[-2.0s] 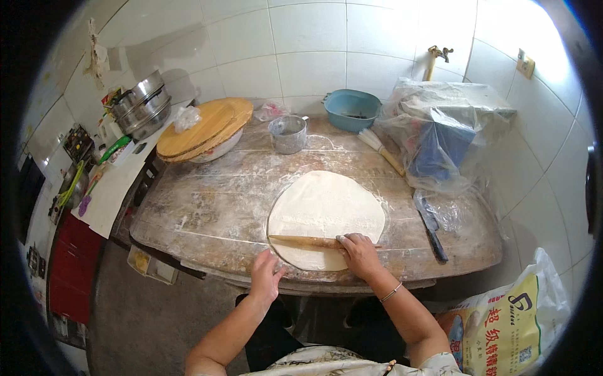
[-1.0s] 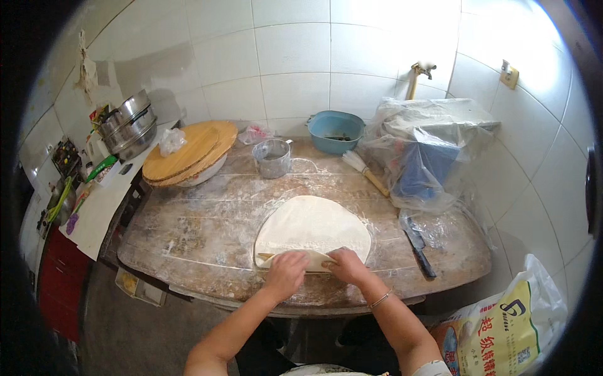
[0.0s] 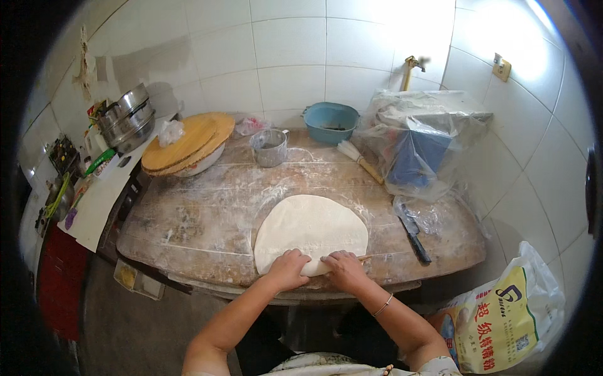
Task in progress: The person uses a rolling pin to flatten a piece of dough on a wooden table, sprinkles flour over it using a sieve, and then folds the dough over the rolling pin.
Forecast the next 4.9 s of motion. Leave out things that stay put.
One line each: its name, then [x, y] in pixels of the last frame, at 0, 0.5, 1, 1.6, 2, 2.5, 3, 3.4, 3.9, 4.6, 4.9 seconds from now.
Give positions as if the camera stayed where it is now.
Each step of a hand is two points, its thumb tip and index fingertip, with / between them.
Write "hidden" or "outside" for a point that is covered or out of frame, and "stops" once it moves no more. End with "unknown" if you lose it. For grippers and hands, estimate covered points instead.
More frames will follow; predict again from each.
pale dough sheet: [312, 233] [311, 233] [308, 233] [312, 222] [312, 214] [316, 220] [314, 248] [314, 232] [315, 221] [314, 242] [318, 254]
left hand: [306, 279]/[308, 262] [310, 267]/[305, 255] [307, 271]/[302, 246] [307, 249]/[303, 228] [303, 202]/[299, 192] [300, 241]/[304, 223] [310, 253]/[301, 229] [306, 225]/[301, 209] [310, 205]/[306, 192] [311, 235]/[301, 233] [314, 251]/[304, 234]
right hand: [329, 274]/[323, 259] [325, 261]/[325, 249] [316, 270]/[319, 248] [322, 249]/[328, 227] [318, 198]/[327, 188] [334, 236]/[333, 222] [323, 248]/[332, 226] [318, 224]/[326, 209] [317, 203]/[324, 194] [322, 234]/[330, 228] [324, 250]/[334, 234]

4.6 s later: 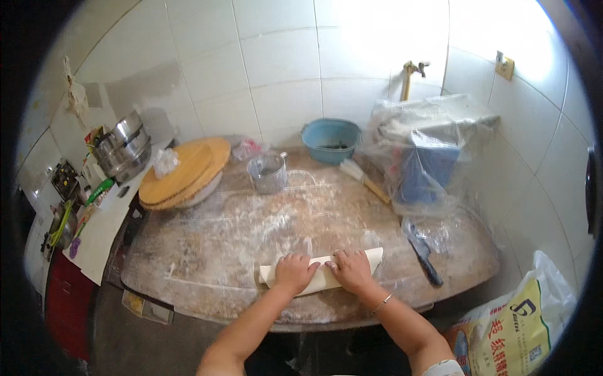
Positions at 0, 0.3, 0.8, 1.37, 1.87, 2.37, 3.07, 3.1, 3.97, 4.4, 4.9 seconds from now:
pale dough sheet: [321, 273] [325, 287] [321, 256] [322, 234] [319, 267] [322, 252] [317, 239] [317, 236] [323, 285] [320, 252] [321, 247]
left hand: [317, 265]/[307, 263] [321, 282]/[310, 264] [321, 250]/[316, 237] [321, 226]/[316, 214] [314, 281]/[312, 256] [308, 230]/[300, 216] [310, 224]/[301, 209] [308, 218]/[299, 205] [318, 295]/[306, 270] [311, 232]/[299, 219] [318, 242]/[311, 227]
right hand: [329, 264]/[337, 257] [332, 281]/[341, 263] [323, 246]/[330, 233] [328, 221]/[331, 213] [339, 276]/[336, 255] [330, 226]/[337, 209] [324, 221]/[333, 213] [324, 216]/[332, 210] [333, 290]/[345, 269] [334, 228]/[342, 216] [327, 237]/[333, 225]

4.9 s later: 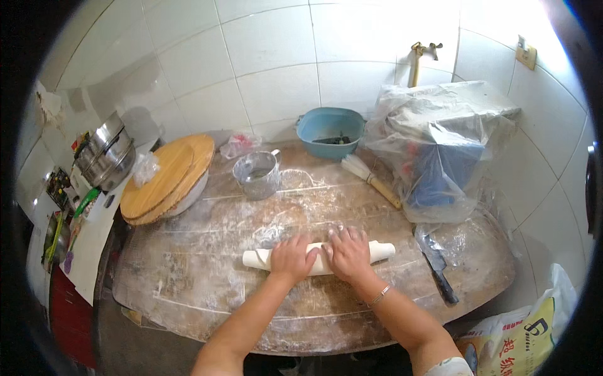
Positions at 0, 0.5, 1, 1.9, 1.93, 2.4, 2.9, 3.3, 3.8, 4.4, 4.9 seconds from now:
pale dough sheet: [319, 258] [316, 262] [314, 223] [323, 287] [321, 283] [323, 271] [319, 248] [318, 223] [315, 240] [291, 225] [302, 253]
left hand: [316, 252]/[308, 234] [288, 272]/[277, 250] [298, 216]/[287, 195] [318, 287]/[305, 265] [317, 277]/[304, 257] [317, 280]/[314, 262] [305, 257]/[298, 234] [294, 212]/[286, 199] [294, 261]/[285, 234] [278, 257]/[265, 231] [300, 315]/[293, 288]
right hand: [326, 246]/[333, 232] [349, 268]/[357, 244] [333, 215]/[342, 198] [335, 285]/[346, 258] [334, 275]/[345, 249] [324, 281]/[331, 259] [332, 250]/[342, 228] [343, 203]/[353, 192] [354, 243]/[349, 219] [327, 225]/[327, 207] [343, 284]/[344, 264]

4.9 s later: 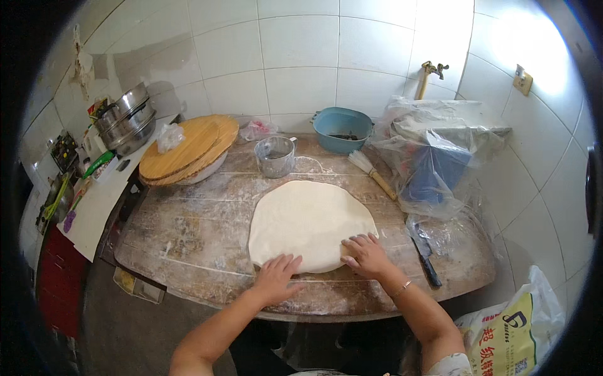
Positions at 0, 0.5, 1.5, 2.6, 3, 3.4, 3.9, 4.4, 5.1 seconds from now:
pale dough sheet: [311, 227] [316, 241] [318, 251] [311, 246] [279, 236] [284, 236] [296, 236] stops
wooden rolling pin: hidden hidden hidden hidden [344, 200] [330, 219] [379, 243] [380, 237] [363, 215]
left hand: [303, 284]/[298, 259] [305, 307]/[299, 279] [272, 249]/[260, 235] [257, 218]/[260, 218] [233, 263]/[236, 260] [246, 253]/[238, 240] [289, 269]/[281, 250] [344, 298]/[344, 276] [319, 290]/[322, 276]
right hand: [343, 259]/[346, 243] [366, 270]/[373, 258] [366, 291]/[378, 274] [357, 262]/[379, 256] [333, 211]/[348, 193] [302, 239]/[308, 214] [367, 261]/[383, 243] [372, 239]/[391, 229] [356, 211]/[354, 218]

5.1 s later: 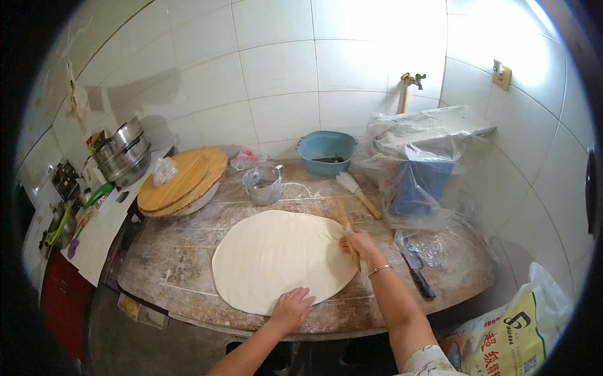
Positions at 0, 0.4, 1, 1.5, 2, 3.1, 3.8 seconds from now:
pale dough sheet: [284, 261] [285, 261] [297, 265] [297, 265] [297, 265] [301, 268] [302, 261]
wooden rolling pin: [350, 235] [352, 237] [318, 291] [296, 304] [298, 303] [305, 307] hidden
left hand: [311, 310]/[313, 297] [312, 303]/[314, 300] [284, 319]/[284, 306] [282, 319]/[279, 299] [276, 319]/[276, 312] [296, 317]/[296, 302] [299, 300]/[294, 277]
right hand: [342, 232]/[342, 239] [354, 251]/[361, 249] [330, 298]/[328, 288] [321, 314]/[315, 294] [329, 314]/[324, 305] [323, 313]/[316, 300] [309, 295]/[313, 273]

